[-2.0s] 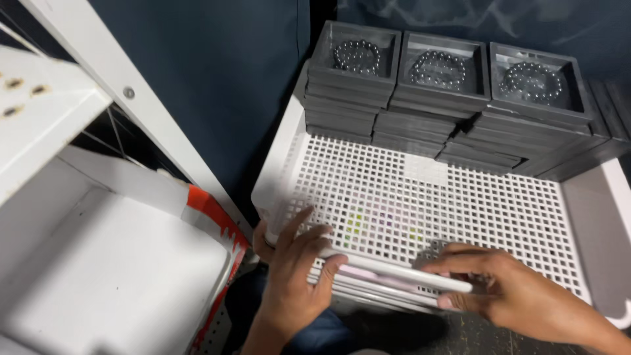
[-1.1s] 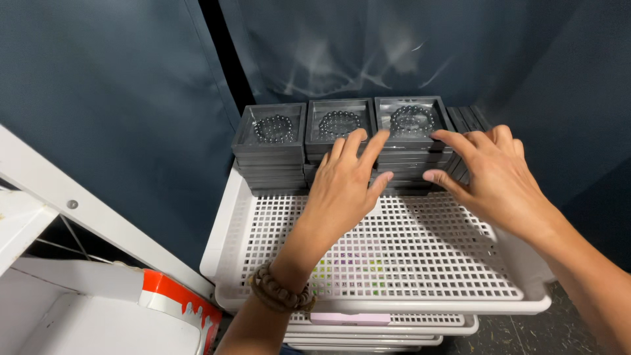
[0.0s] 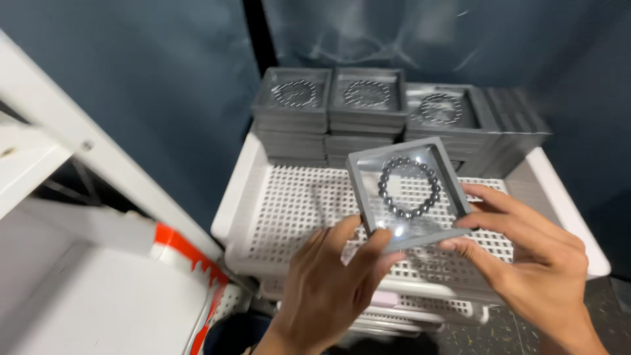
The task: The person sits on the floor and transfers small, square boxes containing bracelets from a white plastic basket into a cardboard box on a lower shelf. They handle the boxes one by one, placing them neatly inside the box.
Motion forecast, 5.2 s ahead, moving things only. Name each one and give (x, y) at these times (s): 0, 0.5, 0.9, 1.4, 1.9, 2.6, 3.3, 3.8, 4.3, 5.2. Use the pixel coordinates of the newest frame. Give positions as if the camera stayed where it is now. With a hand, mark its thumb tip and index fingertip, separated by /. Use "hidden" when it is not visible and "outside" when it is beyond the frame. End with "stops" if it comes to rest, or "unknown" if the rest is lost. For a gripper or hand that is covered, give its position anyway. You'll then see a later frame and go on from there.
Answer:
square black bracelet display box: (408, 190) (198, 335) (93, 321) outside outside outside outside (10, 342) stops
left hand: (398, 264)/(385, 245) outside (164, 345)/(114, 341) outside outside (84, 347)/outside (102, 348)/outside (139, 310)/(137, 307) outside (367, 155)/(371, 109)
right hand: (449, 244)/(461, 232) outside (125, 341)/(130, 326) (76, 349)/(65, 354) (63, 351)/outside outside (31, 354)/(23, 354) (59, 309)/(50, 308) (340, 328)/(323, 325) (416, 134)/(424, 114)

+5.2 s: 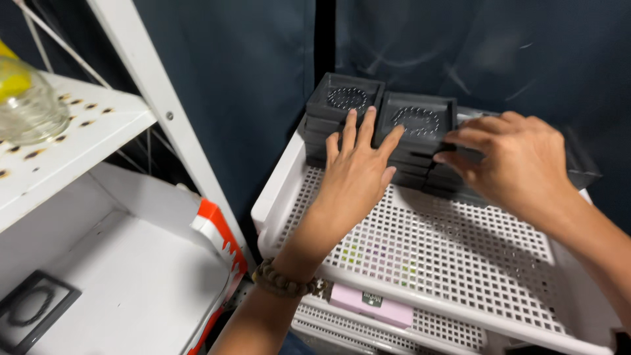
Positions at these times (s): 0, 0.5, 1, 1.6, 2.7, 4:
square black bracelet display box: (416, 121) (443, 137) (414, 213) (287, 289) (95, 248) (91, 227)
left hand: (390, 174)/(399, 131) (424, 195)/(378, 131) (375, 262)/(345, 211) (270, 354)/(239, 320) (58, 282)/(49, 287) (59, 264)/(74, 260)
right hand: (441, 160)/(451, 142) (491, 197)/(489, 169) (496, 292)/(470, 248) (338, 342)/(348, 281) (107, 245)/(135, 236) (80, 242)/(120, 219)

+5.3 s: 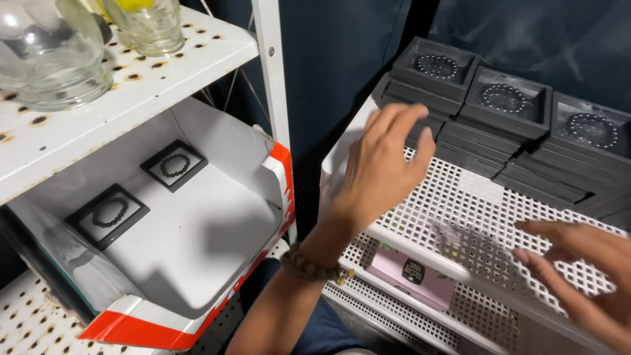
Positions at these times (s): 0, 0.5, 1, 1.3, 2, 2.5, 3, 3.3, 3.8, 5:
square black bracelet display box: (436, 66) (436, 66) (446, 65) (456, 67) (227, 197) (133, 172) (141, 171) (145, 169) (144, 164) (143, 163)
left hand: (427, 140)/(427, 116) (412, 98)/(422, 74) (412, 105)/(425, 87) (423, 88)/(404, 55) (227, 243)/(216, 229) (115, 210)/(100, 214) (126, 190)/(107, 194) (126, 186)/(112, 189) (131, 184)/(117, 184) (137, 199)/(116, 184)
right hand: (523, 266)/(519, 233) (480, 131)/(487, 86) (458, 121)/(467, 104) (471, 126)/(480, 112) (275, 217)/(280, 220) (161, 170)/(155, 163) (170, 182)/(166, 169) (162, 179)/(177, 154) (159, 186)/(176, 157) (157, 193)/(154, 165)

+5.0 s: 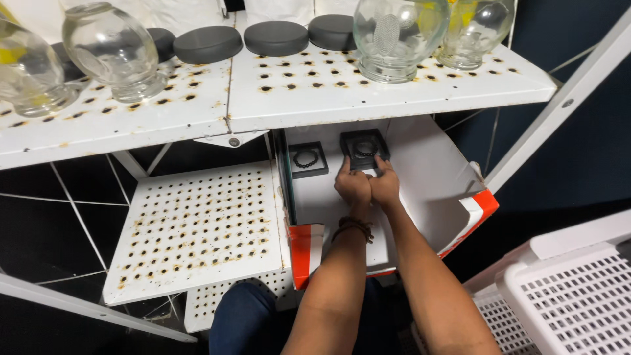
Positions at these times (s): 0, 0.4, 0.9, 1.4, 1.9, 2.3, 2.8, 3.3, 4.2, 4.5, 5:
square black bracelet display box: outside outside outside outside outside outside outside outside (425, 210) (356, 172) (344, 163)
left hand: (348, 171)/(343, 152) (372, 151)/(363, 145) (444, 338)/(446, 335) outside outside outside outside outside (416, 261)/(391, 243) (374, 215)/(345, 207) (351, 172)/(330, 181)
right hand: (363, 175)/(373, 153) (383, 158)/(380, 146) (441, 330)/(435, 316) unknown

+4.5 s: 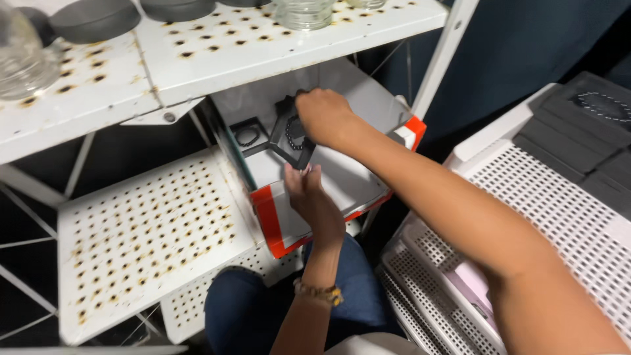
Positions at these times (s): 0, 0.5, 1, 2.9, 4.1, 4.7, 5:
square black bracelet display box: (294, 134) (280, 129) (256, 128) (252, 136) stops
left hand: (318, 168)/(291, 169) (288, 134)/(271, 149) (276, 128)/(254, 146) (445, 280)/(449, 261) outside outside outside
right hand: (312, 119)/(309, 109) (298, 125)/(301, 122) (274, 126)/(278, 124) (388, 213)/(377, 204) outside outside outside

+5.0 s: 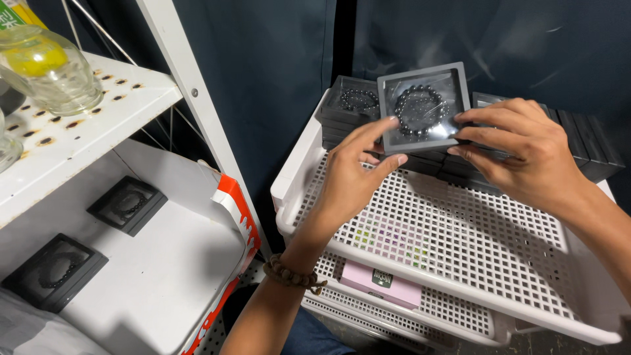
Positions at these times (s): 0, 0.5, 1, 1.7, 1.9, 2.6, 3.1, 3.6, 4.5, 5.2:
square black bracelet display box: (422, 107) (402, 124) (389, 205) (218, 297) (186, 314) (43, 264) (45, 273) (26, 280) (10, 285) (9, 282)
left hand: (402, 163)/(395, 125) (383, 181)/(384, 166) (371, 268)/(364, 261) (254, 343)/(241, 346) (250, 341)/(195, 340) (124, 252)/(74, 289) (70, 264)/(38, 300) (71, 268)/(23, 312) (112, 239)/(90, 248) (256, 346)/(238, 336)
right hand: (455, 156)/(461, 145) (439, 178)/(440, 159) (459, 262)/(440, 224) (263, 288)/(262, 263) (229, 284)/(224, 271) (87, 243)/(100, 227) (67, 253)/(75, 237) (41, 282)/(57, 239) (76, 277)/(83, 254) (220, 331)/(217, 336)

